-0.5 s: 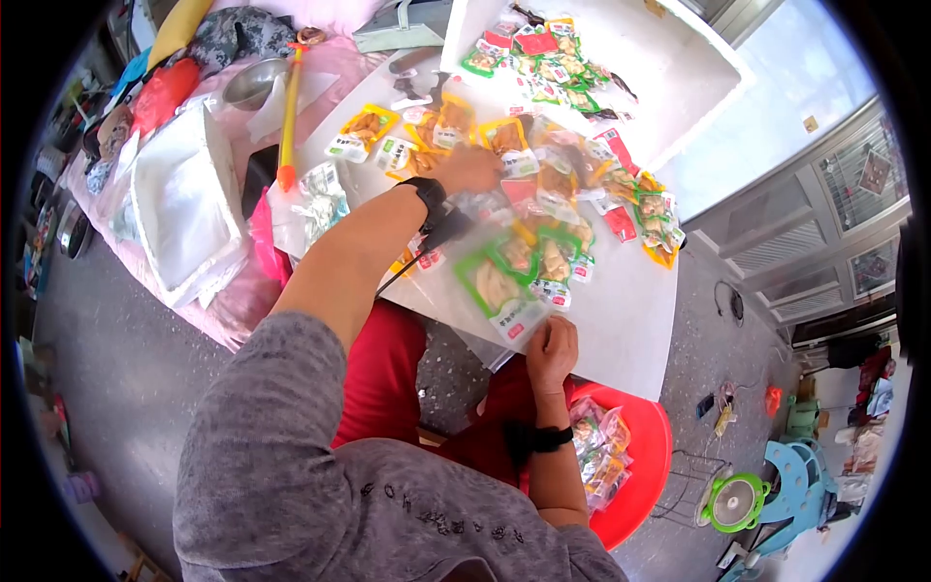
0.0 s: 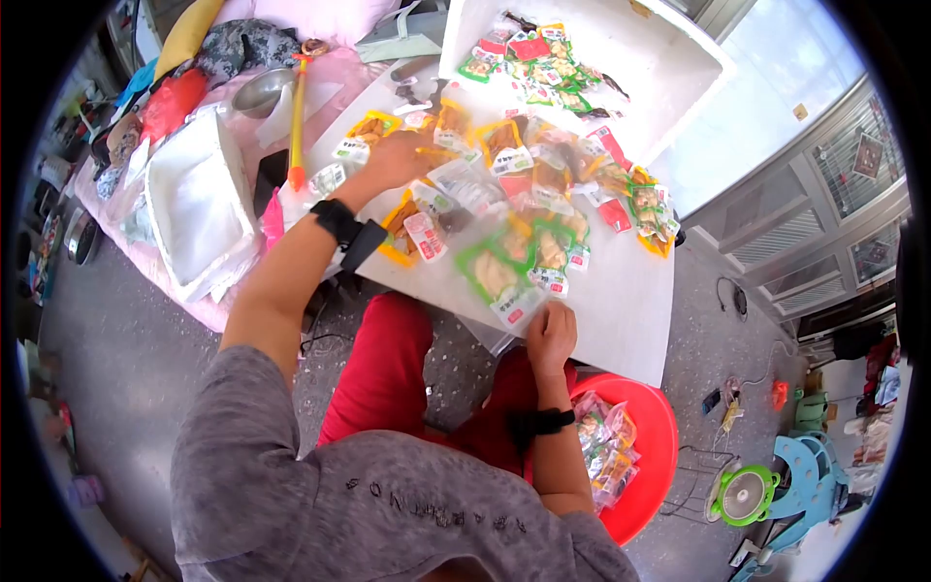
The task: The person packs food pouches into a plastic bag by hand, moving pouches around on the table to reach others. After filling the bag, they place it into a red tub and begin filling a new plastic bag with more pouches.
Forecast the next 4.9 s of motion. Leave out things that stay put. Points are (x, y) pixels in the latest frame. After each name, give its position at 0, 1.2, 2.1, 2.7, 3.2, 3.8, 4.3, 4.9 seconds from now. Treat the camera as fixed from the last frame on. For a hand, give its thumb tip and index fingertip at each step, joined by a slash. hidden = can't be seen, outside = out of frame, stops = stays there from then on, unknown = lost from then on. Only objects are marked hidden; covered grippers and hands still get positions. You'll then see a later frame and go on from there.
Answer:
green-edged food pouch: (498, 281) (485, 270) (631, 308) (619, 292) stops
pink and white food pouch: (468, 186) (468, 186) (468, 186) (468, 186) (493, 198) (505, 291) (518, 304) (517, 301)
left hand: (424, 157)/(425, 145) (374, 329)/(373, 312) (385, 336)/(385, 321) (458, 251)/(452, 216) (475, 192)/(476, 184) (463, 281)/(468, 273) (441, 288)/(444, 276) (211, 246)/(211, 242)
right hand: (546, 314)/(549, 308) (516, 312)/(536, 291) (654, 331)/(664, 328) (632, 342)/(648, 336) (586, 358)/(595, 349) (548, 316)/(562, 298) (543, 309)/(542, 302) (543, 305)/(543, 299)

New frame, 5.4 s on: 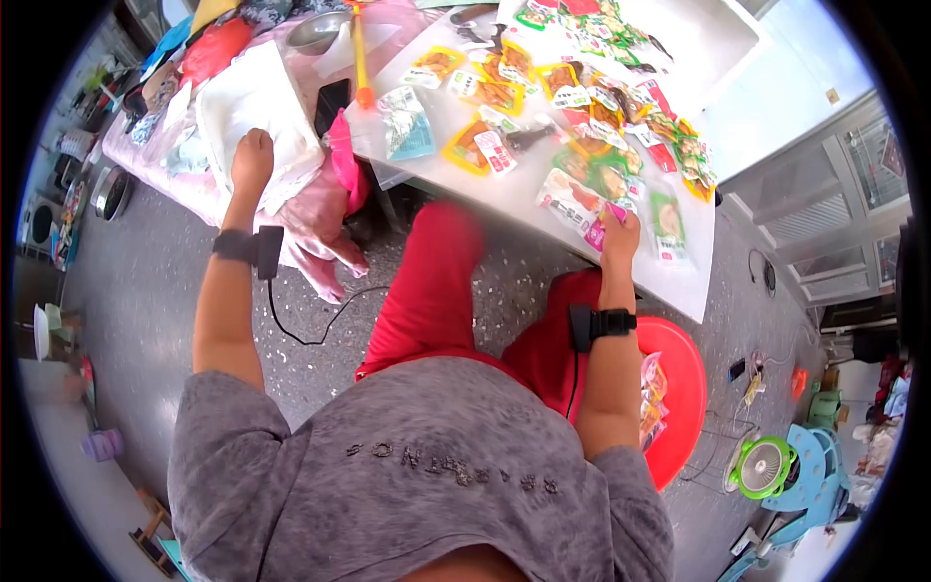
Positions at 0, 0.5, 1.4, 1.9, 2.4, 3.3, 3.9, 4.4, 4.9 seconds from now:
pink and white food pouch: (580, 208) (577, 210) (577, 210) (577, 210) (577, 210) (577, 210) (578, 214) (582, 218) (581, 237)
clear plastic bag: (262, 119) (450, 215) (490, 264) (507, 261) (523, 270) (501, 165) (521, 152) (520, 154) (530, 159)
left hand: (264, 134)/(263, 137) (472, 234)/(471, 234) (443, 227)/(439, 224) (498, 259)/(495, 259) (522, 278)/(520, 281) (464, 162)/(474, 144) (537, 201)/(532, 197) (540, 197)/(534, 195) (553, 210)/(551, 205)
right hand: (609, 212)/(610, 207) (521, 242)/(519, 233) (549, 267)/(545, 269) (528, 263)/(534, 259) (539, 269)/(529, 270) (539, 172)/(525, 167) (616, 220)/(632, 216) (607, 228)/(608, 224) (615, 240)/(614, 234)

